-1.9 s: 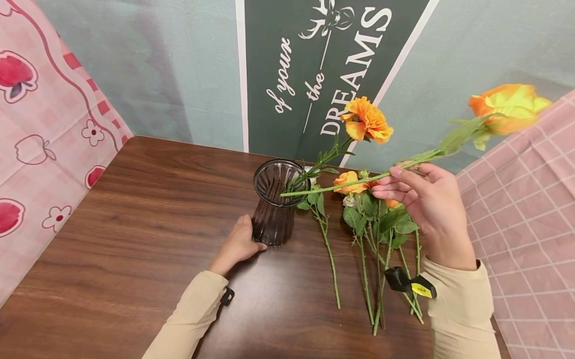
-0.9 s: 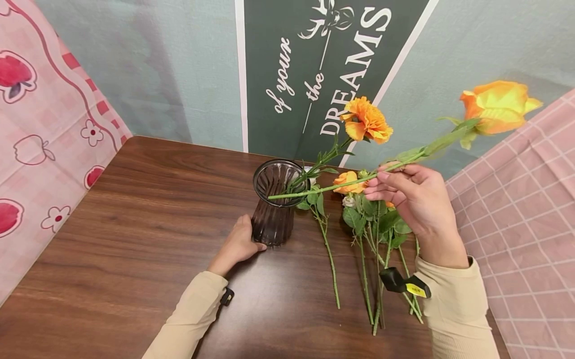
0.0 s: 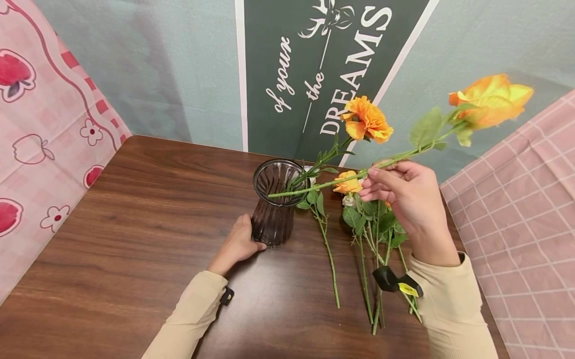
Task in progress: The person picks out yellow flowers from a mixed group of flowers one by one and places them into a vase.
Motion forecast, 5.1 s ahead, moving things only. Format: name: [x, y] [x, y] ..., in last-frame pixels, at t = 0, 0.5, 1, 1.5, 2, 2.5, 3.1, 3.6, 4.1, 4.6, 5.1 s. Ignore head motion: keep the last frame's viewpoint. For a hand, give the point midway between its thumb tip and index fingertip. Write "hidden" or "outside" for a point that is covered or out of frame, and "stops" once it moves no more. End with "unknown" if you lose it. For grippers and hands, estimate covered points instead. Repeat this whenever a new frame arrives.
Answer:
yellow rose with leafy stem: [422, 149] [406, 143] [396, 145] [387, 146] [374, 146] [354, 145] [347, 143] [343, 141] [338, 141] [335, 139] [332, 139]
right hand: [377, 171] [369, 166] [359, 169] [353, 170] [343, 172] [329, 174] [322, 173] [321, 173] [318, 174] stops

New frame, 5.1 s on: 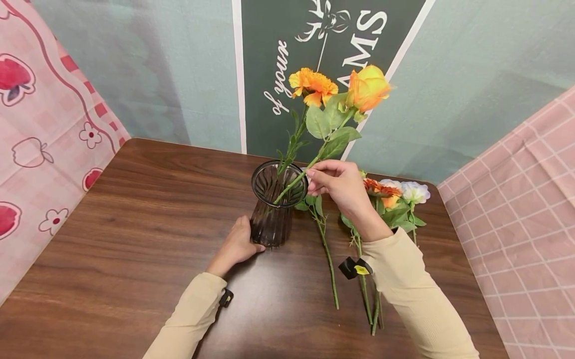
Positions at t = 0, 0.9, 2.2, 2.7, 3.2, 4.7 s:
right hand: [313, 171] [310, 172] [340, 186] [356, 190] [367, 200] [384, 248]

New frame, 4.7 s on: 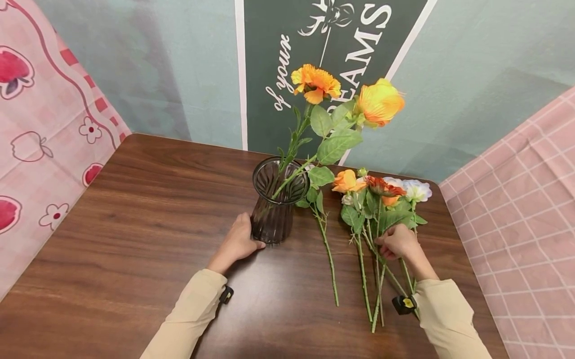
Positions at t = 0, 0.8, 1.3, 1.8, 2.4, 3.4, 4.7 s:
red-orange sunflower with stem: [378, 234] [379, 234] [381, 232] [387, 227] [391, 223] [390, 218] [384, 220]
right hand: [386, 247] [385, 247] [389, 247] [394, 244] [396, 240] [395, 234] [385, 234]

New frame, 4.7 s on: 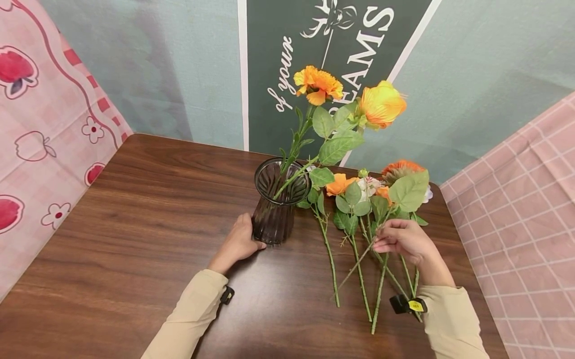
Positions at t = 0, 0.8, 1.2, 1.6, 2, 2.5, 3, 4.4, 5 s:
red-orange sunflower with stem: [385, 221] [382, 222] [383, 222] [385, 221] [387, 220] [393, 217] [399, 211] [410, 185] [411, 172]
right hand: [386, 235] [381, 232] [381, 231] [383, 231] [388, 230] [392, 224] [398, 219] [409, 187] [405, 175]

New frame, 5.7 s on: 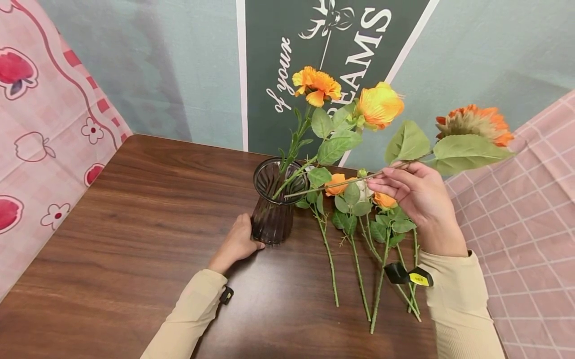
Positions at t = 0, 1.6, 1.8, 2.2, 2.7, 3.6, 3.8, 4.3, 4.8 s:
red-orange sunflower with stem: [409, 164] [390, 139] [385, 139] [382, 139] [376, 138] [366, 137] [360, 136] [353, 137] [344, 140]
right hand: [394, 170] [368, 155] [363, 155] [361, 155] [356, 155] [348, 156] [343, 157] [336, 160] [327, 164]

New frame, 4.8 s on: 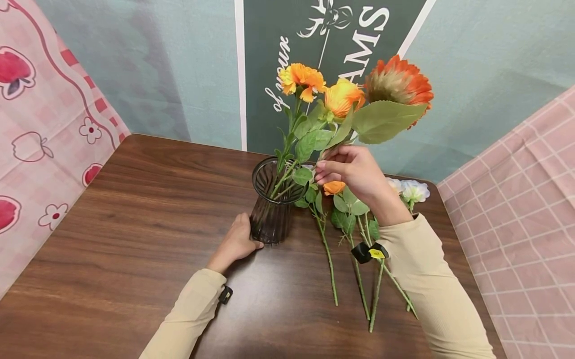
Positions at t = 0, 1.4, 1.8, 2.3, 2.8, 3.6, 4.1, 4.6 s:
red-orange sunflower with stem: [342, 139] [337, 144] [331, 145] [329, 146] [323, 146] [320, 146] [313, 140] [313, 139]
right hand: [325, 163] [325, 164] [318, 166] [319, 166] [312, 168] stops

